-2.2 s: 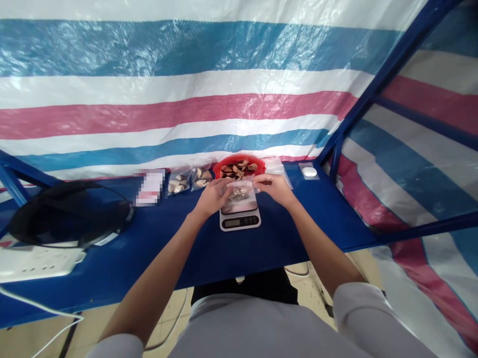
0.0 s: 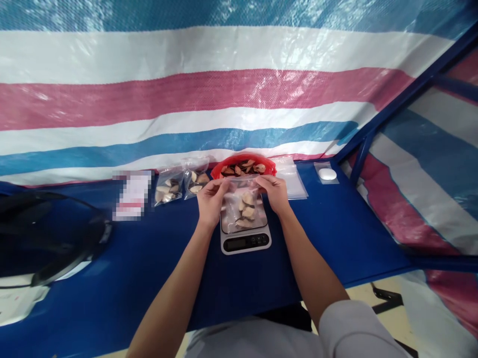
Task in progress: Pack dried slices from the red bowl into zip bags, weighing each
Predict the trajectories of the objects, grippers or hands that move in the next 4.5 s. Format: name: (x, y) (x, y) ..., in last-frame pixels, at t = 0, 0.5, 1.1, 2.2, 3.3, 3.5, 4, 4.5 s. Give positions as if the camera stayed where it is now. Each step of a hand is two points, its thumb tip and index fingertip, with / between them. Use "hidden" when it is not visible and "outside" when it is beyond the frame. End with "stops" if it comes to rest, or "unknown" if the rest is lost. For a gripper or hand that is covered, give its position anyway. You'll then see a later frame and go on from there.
left hand: (228, 181)/(229, 184) (227, 184)/(227, 186) (229, 186)/(230, 188) (238, 190)/(236, 189) (241, 191)/(238, 191) (244, 192)/(239, 190) (244, 190)/(241, 191) (238, 189)/(237, 189)
right hand: (255, 179)/(253, 182) (253, 180)/(251, 183) (252, 184)/(250, 185) (249, 187)/(248, 187) stops

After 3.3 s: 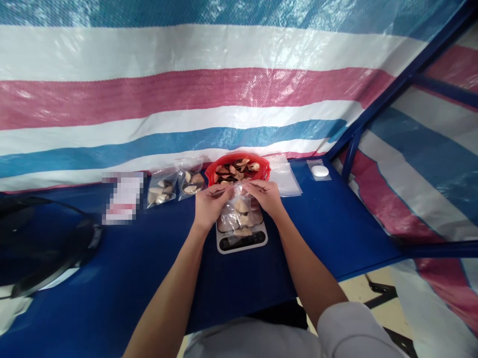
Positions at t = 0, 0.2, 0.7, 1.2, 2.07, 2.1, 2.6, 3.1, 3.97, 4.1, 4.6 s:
zip bag of pale dried slices: (240, 212) (240, 212) (240, 213) (241, 211) (241, 212) (241, 212) (236, 205) (212, 191) (161, 176) (157, 180) (158, 180)
left hand: (236, 188)/(233, 189) (238, 189)/(234, 188) (239, 188)/(236, 188) (233, 186)/(232, 187) (228, 185)/(229, 185) (229, 185)/(229, 185) (220, 182)/(220, 181) (191, 192)/(185, 177) (158, 194)/(162, 176) (154, 194)/(159, 177) (163, 195)/(164, 178)
right hand: (244, 186)/(241, 188) (246, 185)/(243, 188) (248, 185)/(245, 188) (246, 185)/(244, 187) (245, 185)/(243, 185) (245, 185)/(243, 185) (242, 189)/(239, 185) (214, 176)/(214, 174) (183, 174)/(181, 168) (182, 184)/(176, 175) (182, 201)/(179, 186)

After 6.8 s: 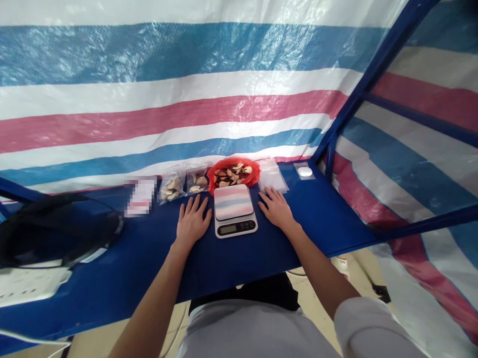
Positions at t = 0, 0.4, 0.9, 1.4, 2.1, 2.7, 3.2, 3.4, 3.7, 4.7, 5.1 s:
clear zip bag: hidden hidden hidden (270, 174) (269, 175) (269, 177) (257, 178) (249, 178) (238, 178) (217, 198) (219, 200)
right hand: (261, 203)/(259, 193) (261, 203)/(259, 193) (261, 200)/(259, 192) (266, 187)/(264, 183) (268, 184)/(267, 183) (269, 178)/(267, 178) (256, 174)/(254, 175) (252, 172)/(250, 173) (251, 177)/(249, 179) (226, 181)/(226, 180) (226, 183)/(225, 183)

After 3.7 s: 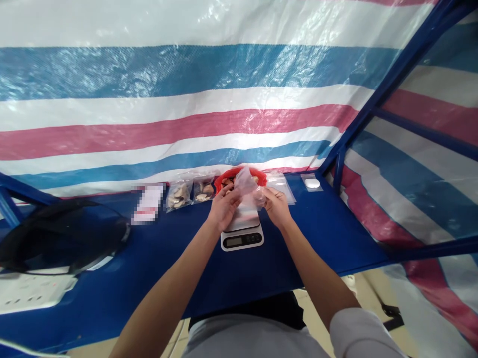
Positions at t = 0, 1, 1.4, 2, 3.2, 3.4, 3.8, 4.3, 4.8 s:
clear zip bag: (246, 190) (225, 209) (226, 211) (227, 212) (234, 207) (234, 205) (233, 203) (232, 208) (231, 206)
left hand: (240, 190)/(234, 185) (224, 197)/(224, 189) (224, 198)/(226, 197) (229, 192)/(226, 200) (243, 215)/(230, 187) (243, 211)/(227, 183) (237, 205)/(231, 187) (237, 207)/(232, 188) (240, 207)/(228, 185)
right hand: (261, 189)/(258, 191) (235, 192)/(234, 190) (234, 194)/(233, 193) (232, 199)/(228, 197) (232, 195)/(233, 198) (232, 195)/(233, 198) (240, 190)/(238, 189) (227, 201)/(227, 203) (227, 198)/(226, 196)

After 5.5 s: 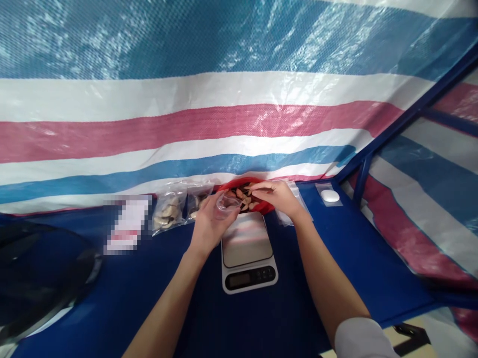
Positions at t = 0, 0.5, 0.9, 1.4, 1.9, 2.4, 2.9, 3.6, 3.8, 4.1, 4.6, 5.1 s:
clear zip bag: (226, 205) (215, 205) (211, 206) (212, 205) (213, 206) (217, 207) (225, 211) stops
handful of dried slices: hidden hidden hidden hidden (236, 204) (241, 195) (230, 205) hidden hidden hidden hidden hidden
left hand: (237, 209)/(227, 192) (228, 207)/(219, 189) (224, 207)/(216, 190) (225, 207)/(217, 190) (226, 206)/(219, 191) (230, 209)/(224, 192) (239, 216)/(234, 195) (235, 210)/(227, 191) stops
right hand: (253, 194)/(249, 190) (237, 206)/(234, 205) (231, 208)/(232, 207) (233, 203)/(229, 204) (236, 203)/(234, 205) (240, 194)/(235, 194) (232, 206)/(226, 211) (254, 196)/(249, 197) (255, 201)/(250, 203) (252, 205)/(251, 205) stops

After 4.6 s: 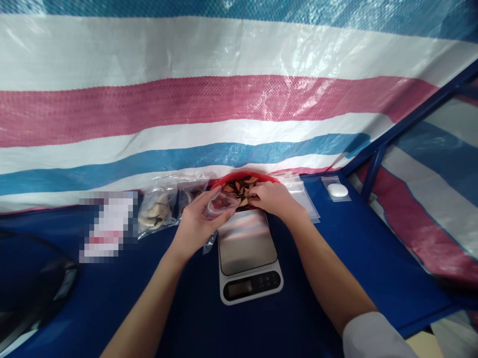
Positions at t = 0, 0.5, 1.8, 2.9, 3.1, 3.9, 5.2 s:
clear zip bag: (219, 208) (219, 208) (228, 213) (221, 209) (222, 209) (225, 210) (230, 216)
handful of dried slices: (250, 197) (250, 197) (236, 202) hidden hidden hidden hidden
handful of dried slices: hidden hidden hidden (261, 186) (260, 186) (262, 187) (236, 205)
left hand: (234, 210)/(225, 187) (235, 211)/(225, 188) (243, 219)/(236, 191) (235, 212)/(226, 191) (236, 212)/(227, 191) (239, 215)/(230, 190) (247, 220)/(240, 198)
right hand: (249, 199)/(251, 199) (251, 200)/(248, 200) (235, 205)/(233, 210) (264, 187)/(259, 188) (262, 187)/(259, 187) (266, 189)/(262, 187) (238, 212)/(230, 207)

